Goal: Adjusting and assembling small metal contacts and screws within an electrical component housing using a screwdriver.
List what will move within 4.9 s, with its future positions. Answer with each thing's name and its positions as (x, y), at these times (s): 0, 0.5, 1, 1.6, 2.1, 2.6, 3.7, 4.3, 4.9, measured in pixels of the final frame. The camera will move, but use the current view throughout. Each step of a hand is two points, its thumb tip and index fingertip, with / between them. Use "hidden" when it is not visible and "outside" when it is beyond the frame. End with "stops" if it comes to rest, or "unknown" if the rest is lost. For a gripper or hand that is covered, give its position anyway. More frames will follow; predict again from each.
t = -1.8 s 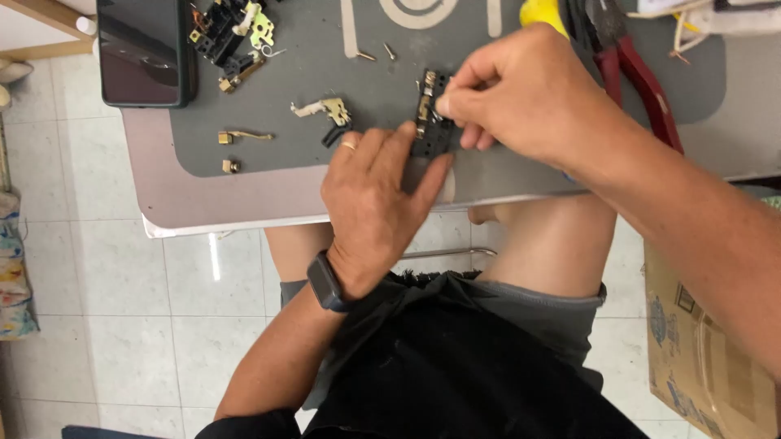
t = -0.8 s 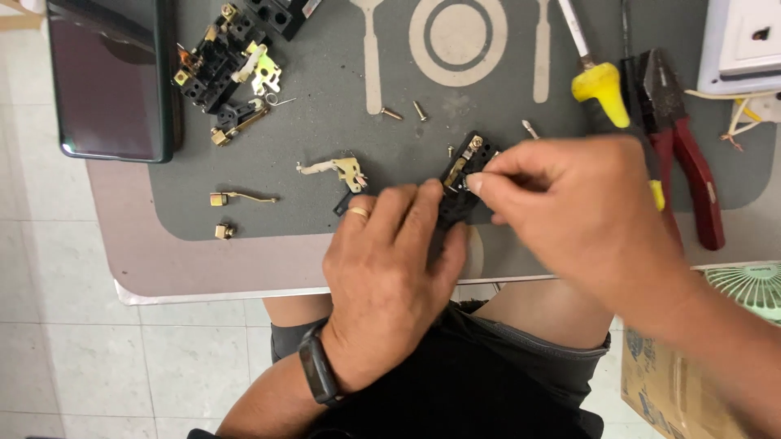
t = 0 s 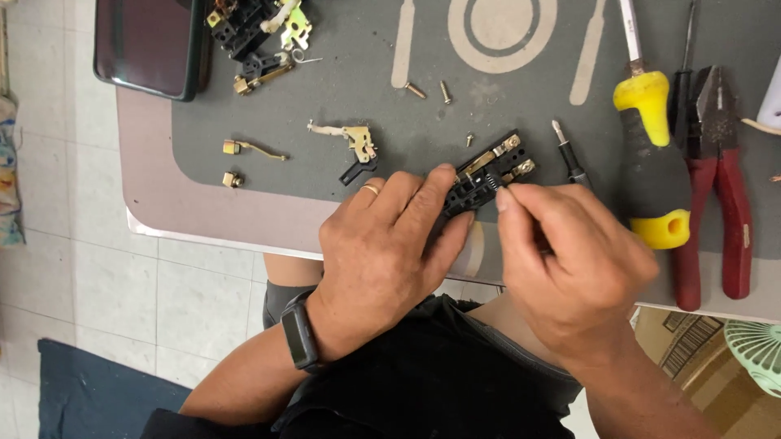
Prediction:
black electrical switch housing: (486, 176) (474, 180) (470, 177) (462, 181) (487, 197) (496, 173) (455, 222) (467, 230) (476, 239)
thin black screwdriver: (682, 80) (682, 80) (682, 80) (682, 80) (682, 80) (682, 80) (663, 80) (561, 318) (540, 309)
small black plastic crosspiece: hidden hidden hidden hidden (563, 261) (556, 268) (536, 216) stops
small metal coil spring: (491, 183) (483, 181) hidden hidden hidden hidden (462, 229) (470, 239) (472, 245)
left hand: (468, 207)/(445, 168) (463, 210)/(441, 173) (455, 209)/(434, 177) (451, 214)/(430, 176) (499, 220)/(463, 235) (494, 196)/(474, 222) (438, 235)/(429, 203) (437, 240)/(448, 216) (437, 241)/(455, 235)
right hand: (523, 177)/(515, 202) (509, 172)/(504, 194) (503, 175)/(517, 212) (499, 174)/(522, 218) (570, 272)/(566, 272) (593, 291)/(583, 319) (669, 102)/(688, 107) (586, 285)/(580, 289) (552, 262)/(534, 297)

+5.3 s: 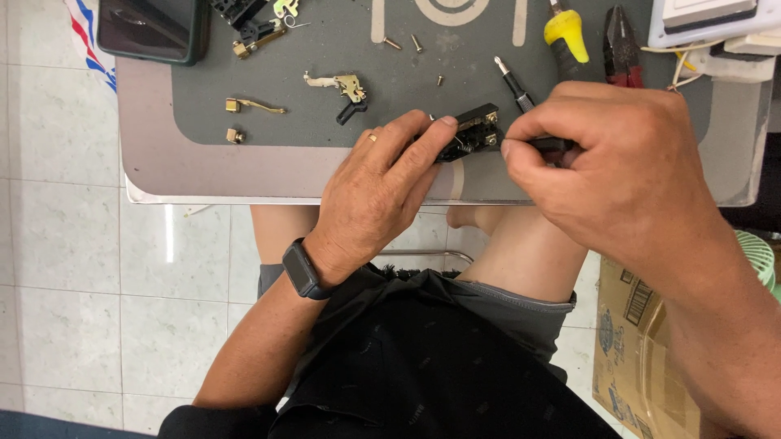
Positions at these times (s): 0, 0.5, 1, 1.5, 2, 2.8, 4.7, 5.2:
thin black screwdriver: (530, 145) (515, 168) (538, 177) (538, 179) (513, 178) (505, 185) hidden hidden
small metal coil spring: (460, 146) (462, 152) (472, 153) (472, 153) (468, 154) (471, 146) (467, 124) (467, 124)
left hand: (431, 155)/(447, 123) (443, 161)/(448, 124) (442, 162)/(448, 127) (441, 162)/(449, 127) (442, 162)/(450, 128) (447, 165)/(451, 128) (424, 205)/(414, 169) (424, 196)/(416, 154)
right hand: (531, 127)/(519, 152) (523, 164)/(511, 165) (549, 173)/(543, 174) (550, 173)/(541, 174) (514, 180)/(502, 169) (511, 186)/(505, 181) unknown

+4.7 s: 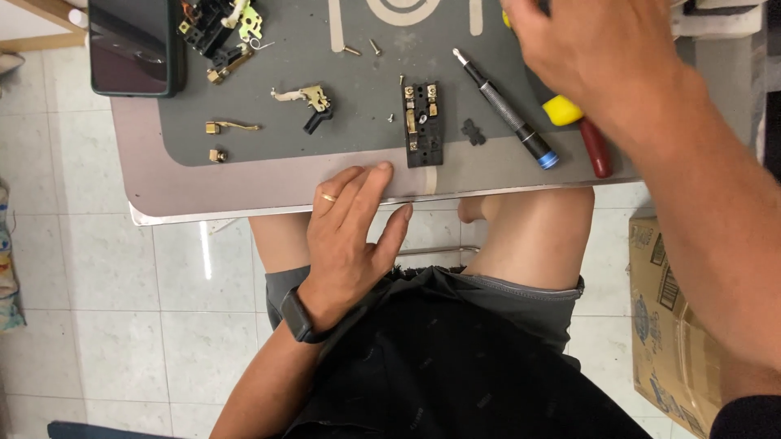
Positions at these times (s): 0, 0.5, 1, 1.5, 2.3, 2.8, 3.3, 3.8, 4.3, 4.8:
small black plastic crosspiece: (473, 132) (467, 131) (445, 104) (426, 106) (437, 114) (440, 120) (435, 121) (432, 124) (433, 118) (432, 116)
left hand: (405, 202)/(387, 167) (400, 192)/(381, 152) (392, 122)/(394, 88) (416, 118)/(424, 99) (421, 125)/(425, 106) (421, 122)/(427, 118) (419, 122)/(428, 115) (417, 125)/(422, 112) stops

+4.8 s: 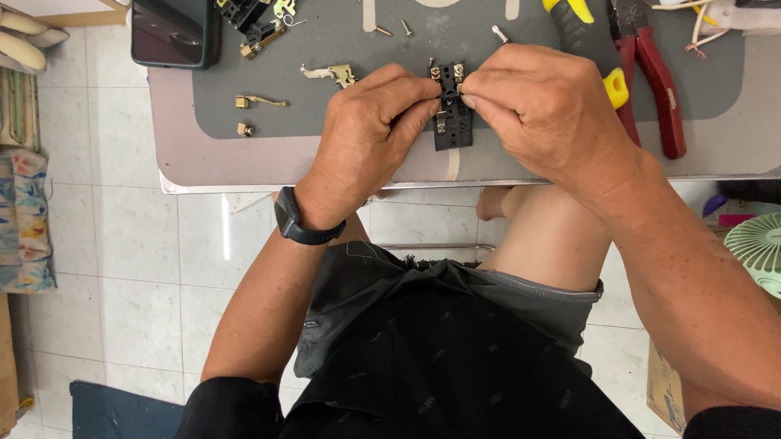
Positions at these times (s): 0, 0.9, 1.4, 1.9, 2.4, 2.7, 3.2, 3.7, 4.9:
small black plastic crosspiece: (449, 94) (449, 96) (447, 92) (447, 90) (451, 91) (450, 91) (451, 90) (449, 79) (470, 104)
left hand: (436, 101)/(440, 89) (433, 100)/(439, 98) (428, 99)/(440, 94) (429, 98)/(440, 91) (436, 100)/(440, 87) (436, 98)/(440, 83) (438, 96)/(440, 87) (433, 91)/(424, 105) (439, 132)/(451, 68)
right hand: (466, 84)/(465, 91) (467, 81)/(475, 99) (467, 77)/(472, 90) (464, 82)/(465, 86) (463, 81)/(463, 81) (465, 80)/(464, 81) (463, 81)/(464, 79) (460, 87)/(443, 61) (473, 100)/(481, 97)

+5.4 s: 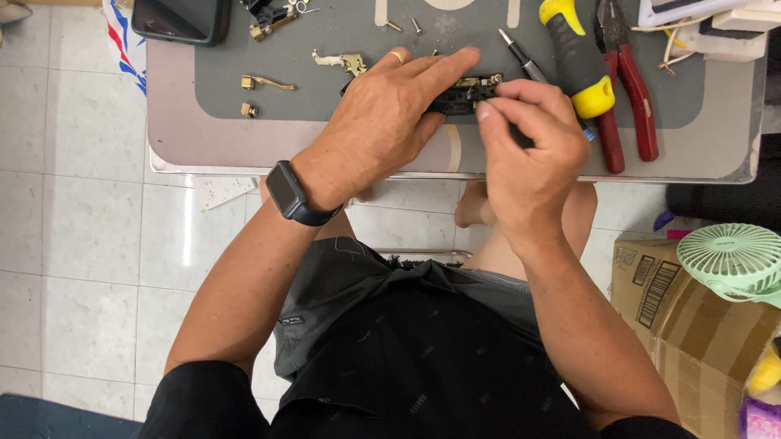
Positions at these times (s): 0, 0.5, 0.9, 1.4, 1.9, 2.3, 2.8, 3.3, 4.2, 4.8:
small black plastic crosspiece: (483, 98) (479, 135) (475, 165) (472, 171) (480, 98) (472, 93) stops
brass lever mechanism with black toggle: (353, 63) (353, 63) (353, 63) (353, 63) (353, 63) (353, 63) (353, 63) (354, 69) (394, 74) (421, 81)
left hand: (426, 114)/(470, 55) (468, 155)/(471, 154) (472, 154)/(476, 145) (474, 168)/(470, 138) (408, 103)/(384, 55) (297, 69)/(267, 30) (324, 52)/(309, 16) (334, 67)/(337, 65) (384, 83)/(391, 70) (419, 90)/(430, 68)
right hand: (489, 101)/(486, 101) (473, 174)/(471, 177) (480, 166)/(481, 166) (465, 190)/(477, 151) (468, 110)/(487, 78) (470, 99)/(477, 72) (476, 100)/(480, 74) (478, 104)/(478, 75) (472, 101)/(475, 67) (469, 100)/(476, 74)

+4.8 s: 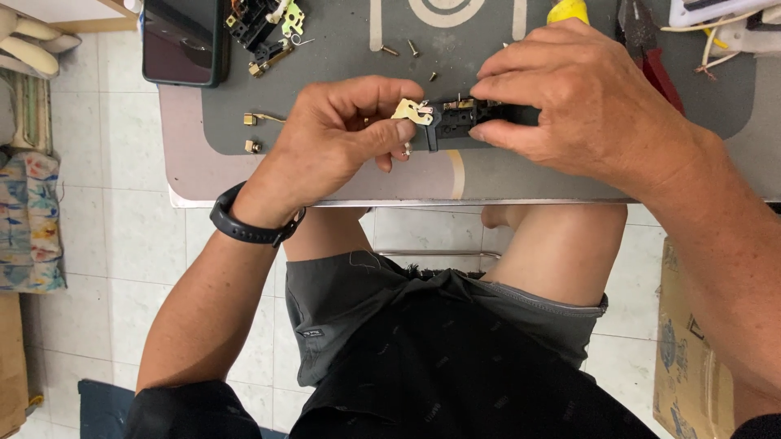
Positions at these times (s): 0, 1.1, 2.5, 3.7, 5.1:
brass lever mechanism with black toggle: (416, 115) (381, 131) (412, 134) (468, 124) (476, 123)
left hand: (412, 127)/(425, 100) (378, 161)/(387, 117) (396, 130)/(404, 148) (451, 130)/(465, 112) (462, 125)/(474, 112)
right hand: (474, 124)/(480, 98) (474, 121)/(485, 100) (474, 125)/(485, 108) (471, 125)/(485, 100) (481, 128)/(489, 112)

